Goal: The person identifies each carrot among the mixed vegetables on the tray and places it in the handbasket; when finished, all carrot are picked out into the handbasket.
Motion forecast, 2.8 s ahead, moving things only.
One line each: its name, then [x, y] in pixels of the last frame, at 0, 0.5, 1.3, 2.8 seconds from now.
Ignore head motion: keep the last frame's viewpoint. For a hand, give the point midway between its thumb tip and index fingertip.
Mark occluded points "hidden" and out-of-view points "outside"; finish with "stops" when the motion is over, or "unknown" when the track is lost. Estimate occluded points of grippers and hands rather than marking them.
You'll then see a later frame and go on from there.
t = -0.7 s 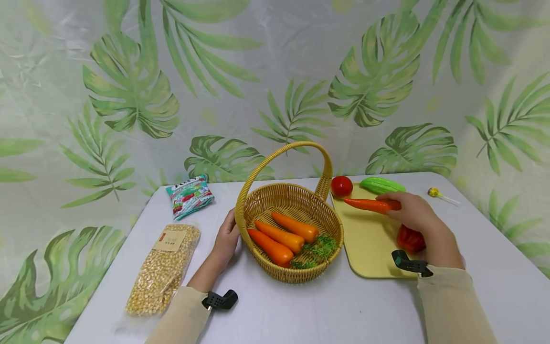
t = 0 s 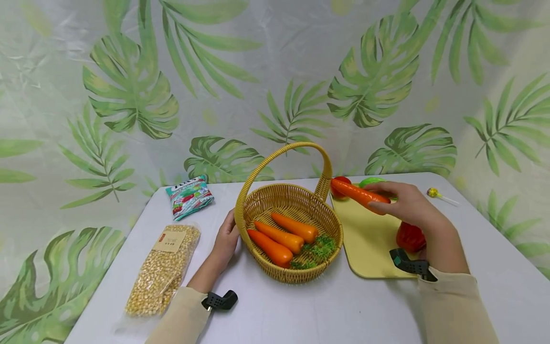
orange carrot with green leaves: [361, 195] [353, 211] [331, 208] [300, 220]
right hand: [368, 197] [361, 209] [346, 213] [312, 225]

